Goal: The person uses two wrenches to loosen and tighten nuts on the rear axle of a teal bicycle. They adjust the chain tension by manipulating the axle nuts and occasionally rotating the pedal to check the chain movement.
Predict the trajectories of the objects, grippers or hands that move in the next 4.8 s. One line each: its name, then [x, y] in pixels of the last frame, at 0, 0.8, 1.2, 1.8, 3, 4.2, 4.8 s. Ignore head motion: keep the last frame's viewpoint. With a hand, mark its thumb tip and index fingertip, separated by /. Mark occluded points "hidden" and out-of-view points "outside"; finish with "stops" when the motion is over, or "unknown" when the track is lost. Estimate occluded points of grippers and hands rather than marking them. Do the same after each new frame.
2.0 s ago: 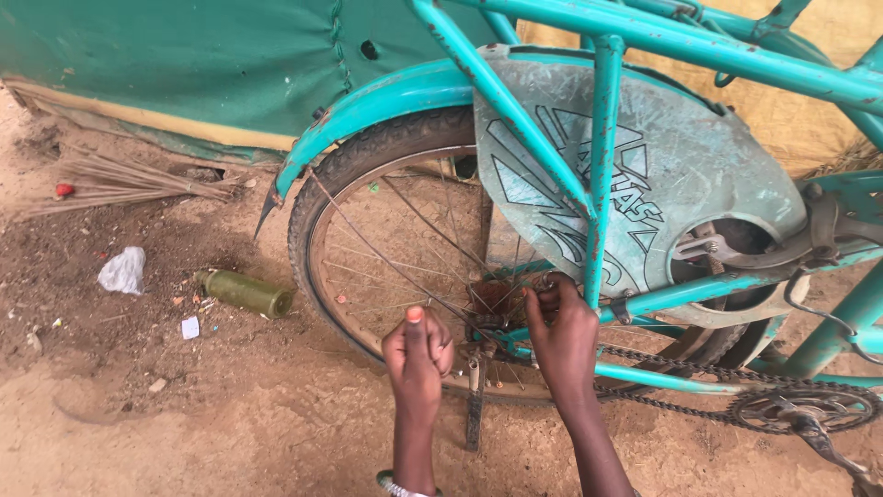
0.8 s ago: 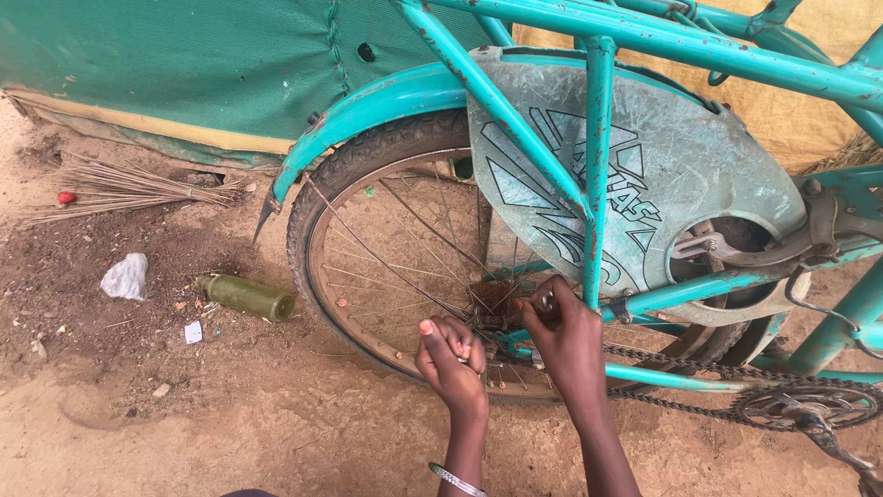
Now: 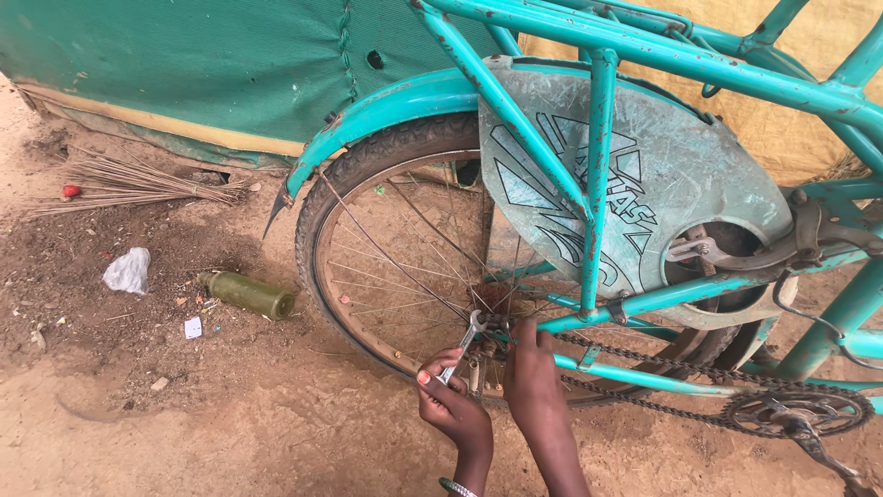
silver open-end wrench: [453, 364] [475, 352] [480, 352] [489, 350] [491, 349] [474, 348] [395, 358]
small metal wrench: [502, 335] [501, 348] [505, 352] [510, 343] [517, 338] [510, 360] [522, 330]
left hand: [421, 370]/[453, 362] [461, 370]/[470, 378] [478, 367]/[478, 373] [486, 361]/[501, 378] [486, 352]/[501, 367] [470, 355]/[470, 382] [382, 344]/[404, 359]
right hand: [516, 348]/[521, 331] [492, 351]/[503, 350] [499, 352]/[511, 356] [502, 363]/[516, 344] [512, 349]/[512, 366] [512, 372]/[513, 386] [538, 352]/[535, 336]

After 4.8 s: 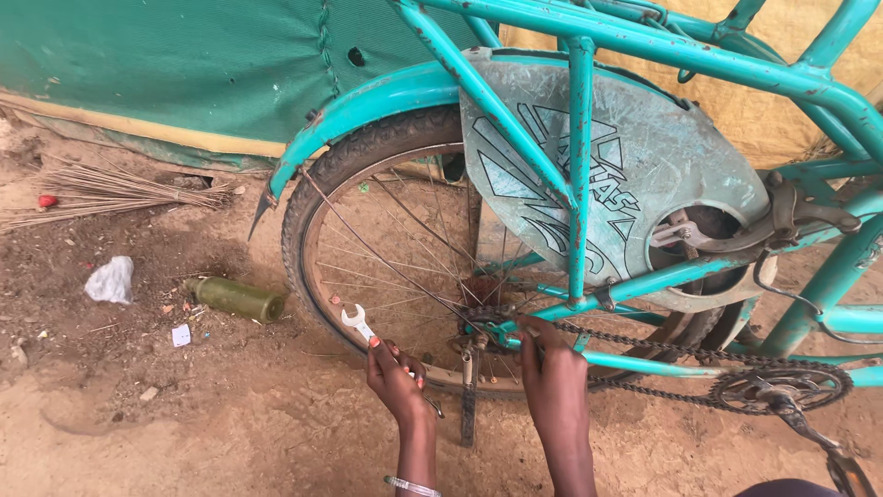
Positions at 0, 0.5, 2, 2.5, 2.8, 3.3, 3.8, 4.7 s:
silver open-end wrench: [385, 353] [384, 346] [387, 338] [383, 338] [383, 338] [386, 337] [386, 339] [349, 360]
small metal wrench: [510, 319] [505, 309] [503, 308] [504, 302] [504, 304] [502, 304] [498, 308] [474, 319]
left hand: [371, 340]/[395, 354] [369, 333]/[396, 346] [374, 328]/[398, 340] [370, 328]/[397, 340] [370, 328]/[396, 341] [374, 329]/[400, 340] [372, 329]/[399, 342] [340, 348]/[359, 354]
right hand: [527, 340]/[524, 324] [524, 320]/[514, 306] [520, 326]/[515, 309] [516, 293]/[513, 293] [517, 297]/[512, 296] [514, 301]/[517, 309] [506, 306]/[509, 305] [476, 336]/[487, 338]

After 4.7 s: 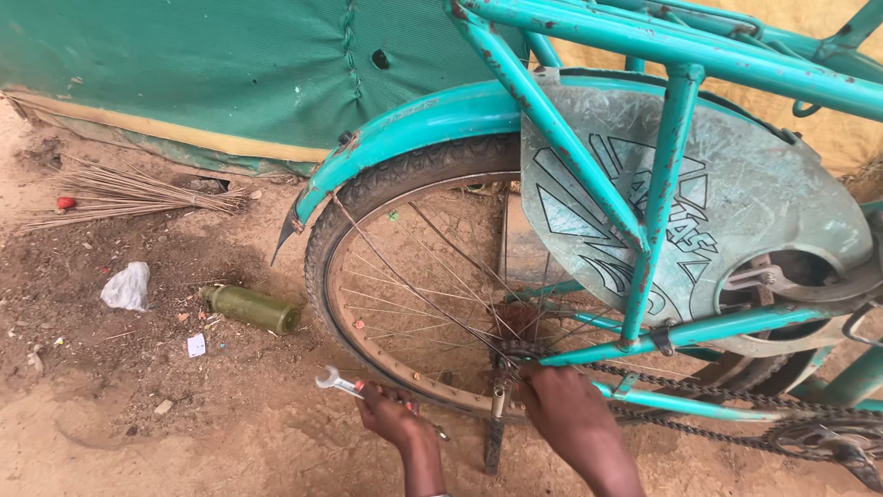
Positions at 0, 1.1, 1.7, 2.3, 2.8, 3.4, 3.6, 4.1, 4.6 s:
silver open-end wrench: [370, 396] [395, 389] [394, 392] [401, 389] [378, 395] [337, 430] [315, 430] [382, 399] [378, 406]
small metal wrench: [512, 362] [497, 379] [494, 370] hidden hidden hidden hidden [574, 424] [580, 414]
left hand: [360, 383]/[381, 389] [391, 373]/[408, 384] [385, 378]/[406, 384] [393, 373]/[412, 381] [380, 382]/[394, 390] [317, 416]/[339, 427] [311, 427]/[333, 431] [363, 388]/[387, 394] [359, 395]/[385, 398]
right hand: [515, 383]/[525, 383] [492, 400]/[502, 385] [491, 388]/[499, 390] [491, 383]/[498, 387] [480, 390]/[483, 381] [485, 377]/[488, 365] [425, 462]/[423, 450] [574, 436]/[580, 451] [576, 431]/[576, 433]

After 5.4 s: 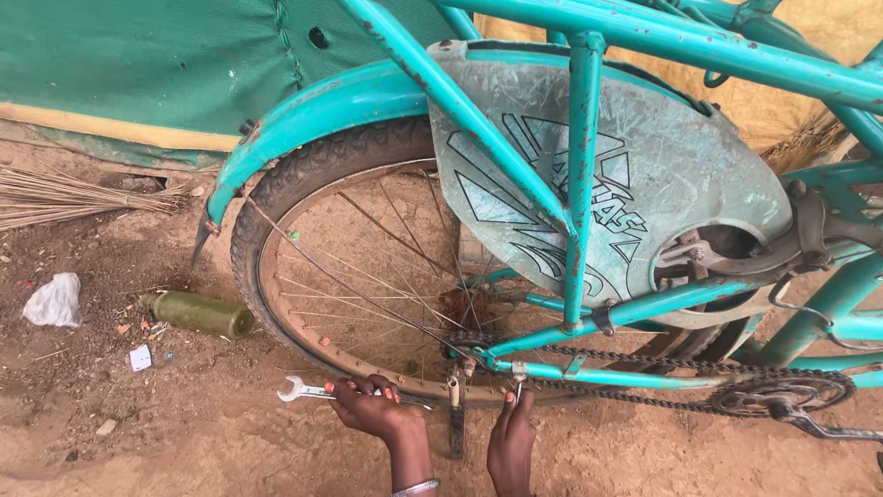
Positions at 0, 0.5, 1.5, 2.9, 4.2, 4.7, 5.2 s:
silver open-end wrench: [345, 396] [353, 390] [349, 391] [348, 389] [365, 374] [365, 369] [342, 387]
small metal wrench: [519, 391] [515, 392] [537, 391] [588, 403] [594, 400] [593, 394] [620, 394]
black bicycle pedal and crank: [855, 433] [812, 410] [875, 414] [740, 452] [669, 451] [667, 451] [684, 460]
bicycle chain: [628, 380] [631, 376] [632, 377] [626, 378] [577, 366] [579, 360] [613, 367]
left hand: [326, 384]/[353, 389] [334, 379]/[361, 383] [325, 383]/[355, 386] [327, 376]/[350, 380] [353, 365]/[376, 372] [344, 362]/[372, 365] [320, 376]/[348, 381]
right hand: [510, 396]/[512, 404] [507, 399]/[516, 395] [531, 402]/[544, 391] [580, 412]/[593, 414] [578, 418]/[590, 411] [587, 404]/[600, 405] [603, 406]/[583, 398]

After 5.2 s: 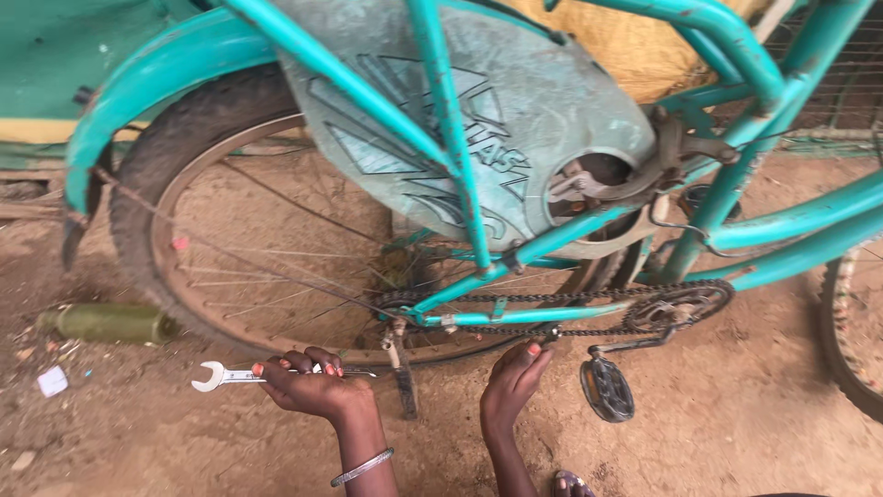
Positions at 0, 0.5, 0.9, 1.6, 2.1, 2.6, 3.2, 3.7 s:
silver open-end wrench: [276, 374] [280, 375] [313, 354] [316, 347] [365, 312] [370, 302] [367, 304] [356, 313]
small metal wrench: [549, 338] [673, 331] [629, 355] [645, 383] [484, 316] [487, 318] [487, 310] [486, 308]
black bicycle pedal and crank: [607, 387] [614, 357] [630, 361] [653, 390] [632, 394] stops
left hand: [249, 366]/[282, 367] [260, 366]/[288, 368] [293, 344]/[320, 346] [305, 336]/[324, 340] [352, 305]/[380, 327] [364, 304]/[381, 323] [361, 305]/[383, 326] [351, 308]/[371, 336]
right hand: [533, 351]/[518, 348] [658, 339]/[660, 352] [607, 369]/[636, 376] [654, 376]/[666, 381] [494, 329]/[497, 322] [495, 329]/[500, 325] [492, 324]/[496, 325] [491, 322]/[496, 324]

